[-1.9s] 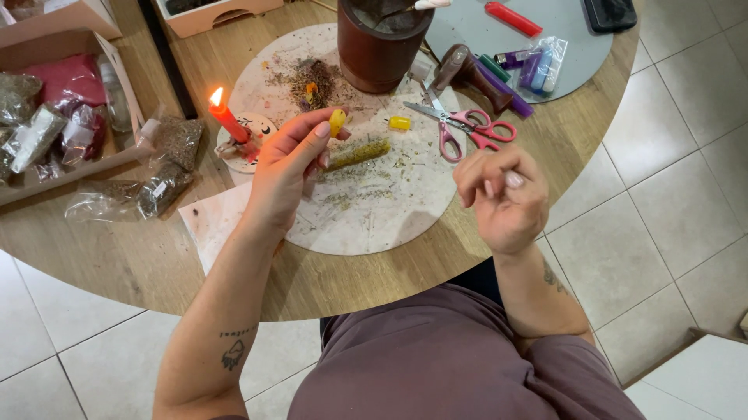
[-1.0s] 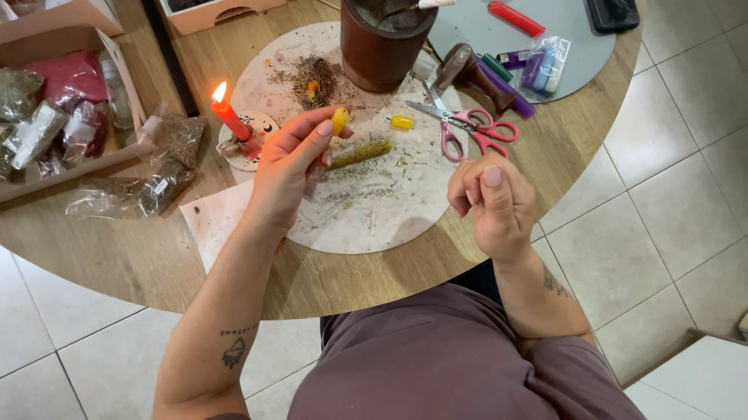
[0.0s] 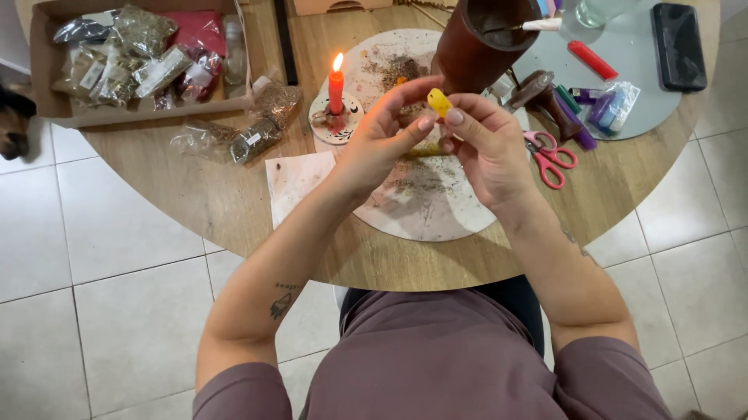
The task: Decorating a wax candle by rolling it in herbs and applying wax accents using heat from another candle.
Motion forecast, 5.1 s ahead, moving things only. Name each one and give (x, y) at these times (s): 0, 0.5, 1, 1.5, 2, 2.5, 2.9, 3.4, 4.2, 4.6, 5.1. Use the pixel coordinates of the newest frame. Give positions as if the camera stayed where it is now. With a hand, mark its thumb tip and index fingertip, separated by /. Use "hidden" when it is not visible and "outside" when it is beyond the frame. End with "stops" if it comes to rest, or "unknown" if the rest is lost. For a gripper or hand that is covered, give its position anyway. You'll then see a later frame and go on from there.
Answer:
short yellow candle stub: (439, 103) (369, 74) (341, 61) (365, 70) (443, 130) (443, 130) (430, 132) stops
left hand: (432, 122)/(439, 84) (388, 208)/(357, 150) (380, 211)/(355, 156) (374, 205)/(352, 160) (373, 173)/(369, 153) (379, 152)/(374, 144) (362, 142)/(362, 152) stops
right hand: (447, 112)/(444, 101) (373, 84)/(385, 72) (344, 68)/(354, 61) (371, 79)/(380, 70) (442, 136)/(454, 124) (443, 134)/(453, 123) (434, 135)/(441, 124) (428, 131)/(436, 122) stops

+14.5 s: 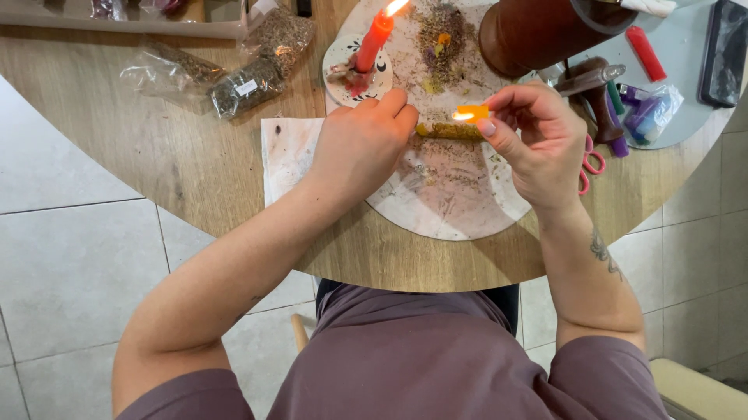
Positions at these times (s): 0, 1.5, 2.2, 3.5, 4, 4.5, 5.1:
short yellow candle stub: (473, 113) (472, 110) (475, 115) (496, 114) (515, 114) (538, 116) (588, 236)
left hand: (387, 125)/(394, 128) (389, 126)/(394, 129) (387, 124)/(393, 129) (392, 125)/(397, 124) (397, 123)/(396, 127) (413, 126)/(398, 127) (413, 133)/(409, 123)
right hand: (478, 117)/(492, 101) (475, 116)/(489, 100) (479, 119)/(494, 102) (497, 118)/(512, 104) (518, 117)/(532, 105) (548, 122)/(559, 112) (617, 240)/(583, 217)

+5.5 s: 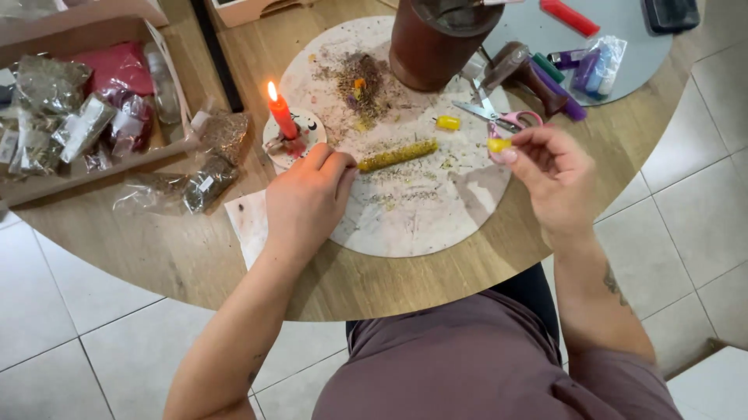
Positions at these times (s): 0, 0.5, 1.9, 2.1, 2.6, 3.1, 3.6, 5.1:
short yellow candle stub: (499, 145) (486, 152) (502, 204) (490, 197) (481, 191) (464, 166) (464, 193) (426, 147)
thin wooden skewer: hidden hidden hidden hidden hidden hidden (490, 162) (571, 196)
left hand: (351, 172)/(345, 167) (353, 170)/(346, 166) (516, 217)/(515, 190) (495, 210)/(492, 189) (487, 206)/(480, 186) (466, 181)/(462, 160) (465, 204)/(470, 181) (429, 157)/(427, 127)
right hand: (501, 148)/(513, 132) (466, 151)/(468, 138) (517, 199)/(512, 182) (627, 13)/(606, 32) (478, 37)/(493, 24) outside (552, 207)/(539, 199) (503, 166)/(484, 159)

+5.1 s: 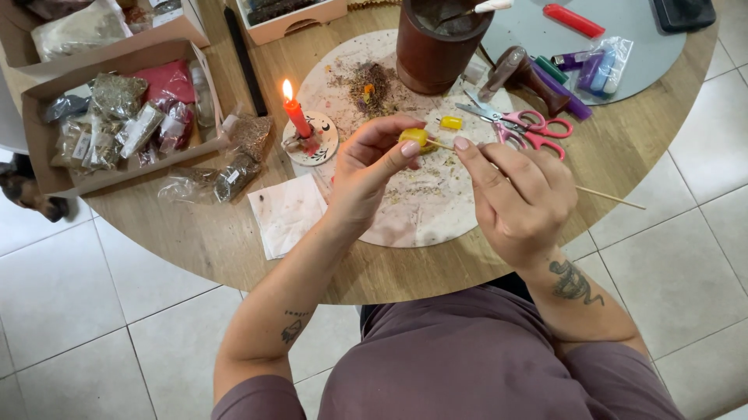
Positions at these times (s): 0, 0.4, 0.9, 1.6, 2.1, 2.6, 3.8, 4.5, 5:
thin wooden skewer: (535, 175) (553, 177) (542, 178) (533, 181) (531, 183) (532, 182) (539, 177) (542, 172) (553, 166)
left hand: (413, 146)/(415, 121) (423, 148)/(417, 126) (426, 151)/(420, 126) (429, 153)/(421, 128) (432, 155)/(423, 129) (434, 156)/(426, 132) (436, 159)/(428, 135) (439, 156)/(433, 128) (429, 148)/(424, 126)
right hand: (474, 150)/(457, 143) (481, 153)/(460, 146) (478, 152)/(461, 147) (470, 152)/(461, 156) (467, 151)/(461, 157) (465, 151)/(461, 158) (461, 148)/(461, 157) (458, 146)/(461, 148) (462, 141)/(458, 149)

